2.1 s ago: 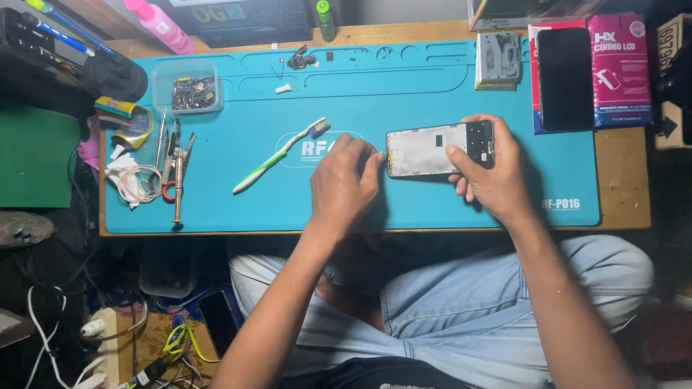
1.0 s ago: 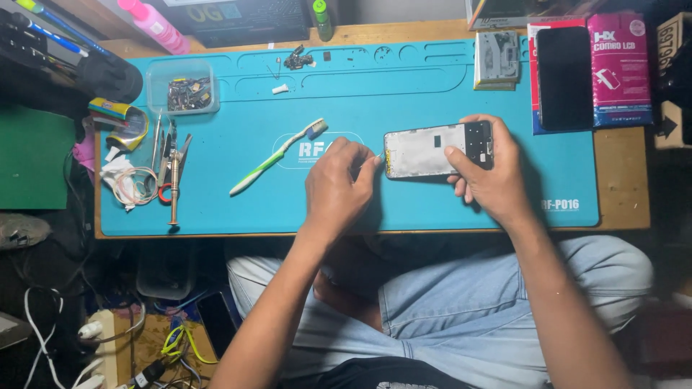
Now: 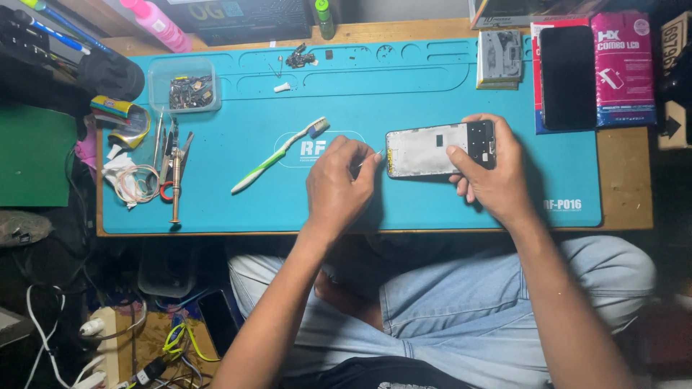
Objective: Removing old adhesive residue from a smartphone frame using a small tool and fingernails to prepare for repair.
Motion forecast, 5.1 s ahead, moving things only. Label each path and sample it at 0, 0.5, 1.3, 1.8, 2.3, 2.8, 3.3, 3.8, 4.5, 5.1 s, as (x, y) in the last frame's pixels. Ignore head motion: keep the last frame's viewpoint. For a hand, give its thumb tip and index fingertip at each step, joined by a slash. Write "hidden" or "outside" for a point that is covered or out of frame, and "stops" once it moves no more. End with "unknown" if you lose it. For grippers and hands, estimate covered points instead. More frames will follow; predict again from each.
small thin metal scraping tool: (379, 155) (379, 154) (379, 175) (379, 143) (380, 136) (380, 139) (380, 142) (379, 171) (378, 150) (377, 165)
left hand: (376, 159)/(370, 164) (375, 158)/(369, 164) (376, 180)/(370, 182) (374, 149)/(368, 152) (373, 139)/(368, 145) (373, 144)/(368, 150) (375, 145)/(369, 150) (377, 176)/(370, 180) (375, 154)/(368, 158) (373, 168)/(368, 174)

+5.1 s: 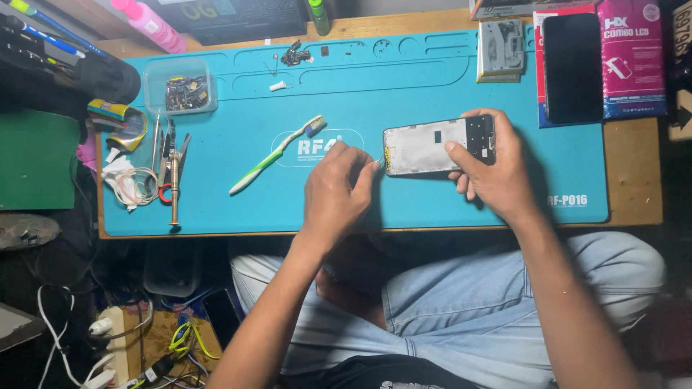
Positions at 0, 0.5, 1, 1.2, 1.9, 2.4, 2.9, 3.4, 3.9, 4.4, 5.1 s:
smartphone frame: (439, 146) (438, 147) (438, 146) (438, 147) (437, 149) (440, 151) (439, 151) (436, 153) (429, 150) (422, 144) (422, 142)
small thin metal scraping tool: (377, 162) (377, 157) (378, 145) (379, 135) (377, 176) (377, 164) (375, 170) (351, 172) (352, 186) (354, 183) (359, 178)
left hand: (373, 165)/(368, 172) (372, 161)/(365, 166) (372, 149)/(366, 155) (373, 140)/(368, 146) (374, 180)/(368, 185) (375, 168)/(369, 173) (375, 176)/(368, 180) (361, 166)/(355, 173) (359, 186)/(355, 188) (361, 183)/(356, 185) (358, 180)/(356, 184)
right hand: (451, 144)/(464, 122) (450, 144)/(463, 122) (450, 144)/(463, 122) (451, 144)/(464, 122) (450, 147)/(461, 124) (452, 151)/(464, 126) (453, 150)/(463, 126) (440, 159)/(460, 123) (429, 145)/(445, 127) (420, 132)/(448, 97) (419, 133)/(448, 98)

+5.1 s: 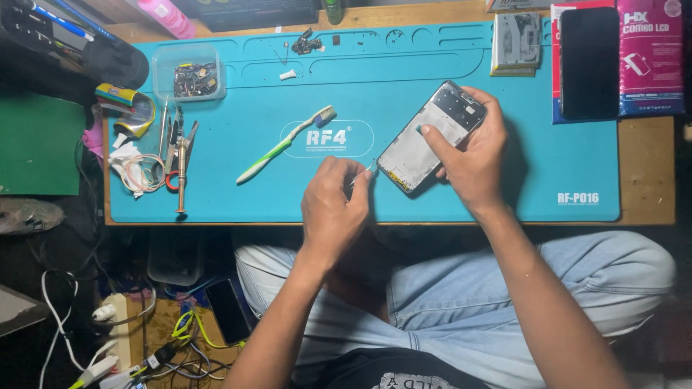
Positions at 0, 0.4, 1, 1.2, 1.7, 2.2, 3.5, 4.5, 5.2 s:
smartphone frame: (431, 137) (430, 138) (427, 136) (429, 134) (432, 135) (431, 136) (429, 136) (421, 131) (415, 130)
right hand: (428, 127)/(459, 93) (427, 128)/(459, 94) (424, 128)/(451, 93) (425, 123)/(460, 89) (426, 125)/(465, 89) (428, 126)/(465, 89) (426, 128)/(463, 90) (425, 126)/(461, 81) (418, 130)/(443, 73)

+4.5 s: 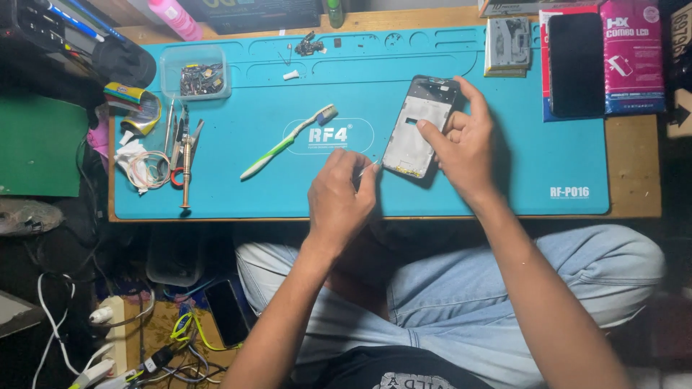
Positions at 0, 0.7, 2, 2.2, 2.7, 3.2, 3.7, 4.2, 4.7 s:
small thin metal scraping tool: (374, 165) (377, 169) (377, 166) (379, 149) (383, 137) (382, 138) (379, 146) (379, 141) (383, 128)
left hand: (373, 169)/(366, 172) (372, 174)/(366, 178) (373, 172)/(367, 176) (377, 155)/(368, 158) (379, 142)/(370, 147) (381, 143)/(372, 149) (377, 150)/(370, 157) (377, 145)/(372, 151) (378, 134)/(372, 141)
right hand: (424, 122)/(457, 80) (417, 126)/(440, 72) (417, 126)/(442, 72) (417, 125)/(442, 71) (416, 126)/(440, 73) stops

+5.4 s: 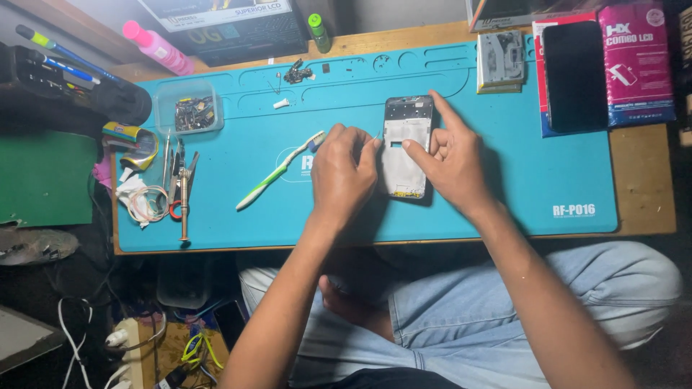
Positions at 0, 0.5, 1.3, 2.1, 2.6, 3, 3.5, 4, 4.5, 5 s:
smartphone frame: (407, 147) (406, 148) (406, 147) (410, 150) (423, 143) (417, 145) (413, 144) (415, 146) stops
small thin metal scraping tool: (377, 137) (378, 134) (371, 192) (354, 191) (385, 188) (350, 187) (366, 200) stops
left hand: (374, 143)/(368, 152) (374, 139)/(369, 147) (373, 198)/(365, 203) (371, 192)/(359, 193) (381, 190)/(374, 189) (360, 179)/(340, 192) (369, 203)/(362, 207) stops
right hand: (411, 146)/(431, 94) (409, 145)/(431, 94) (411, 146)/(433, 94) (412, 148)/(442, 88) (427, 148)/(462, 88) (421, 147)/(449, 90) (419, 144)/(446, 91) (422, 144)/(450, 90) (422, 145)/(454, 93) (423, 147)/(459, 93)

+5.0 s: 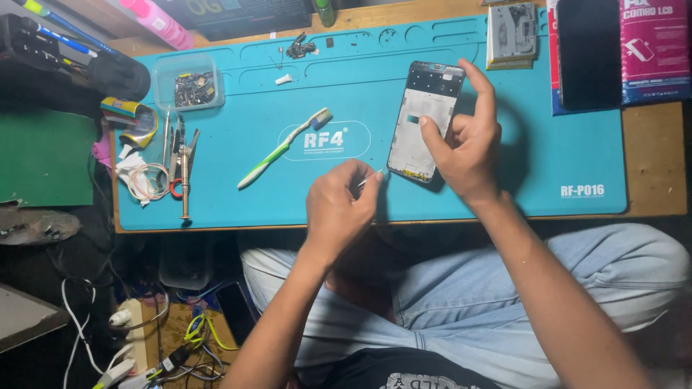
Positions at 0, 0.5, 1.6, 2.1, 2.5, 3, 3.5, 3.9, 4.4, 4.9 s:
small thin metal scraping tool: (372, 177) (372, 178) (373, 176) (371, 175) (372, 174) (373, 178) (376, 167) (381, 167) (383, 169) (382, 159)
left hand: (375, 178)/(368, 185) (374, 179)/(366, 184) (375, 177)/(368, 183) (374, 175)/(368, 182) (375, 174)/(369, 180) (375, 179)/(367, 184) (377, 168)/(369, 172) (376, 171)/(369, 174) (377, 175)/(370, 178) (377, 164)/(370, 168)
right hand: (430, 121)/(469, 62) (430, 120)/(467, 63) (430, 120)/(465, 65) (430, 119)/(465, 64) (429, 120)/(462, 63) (422, 127)/(447, 68) stops

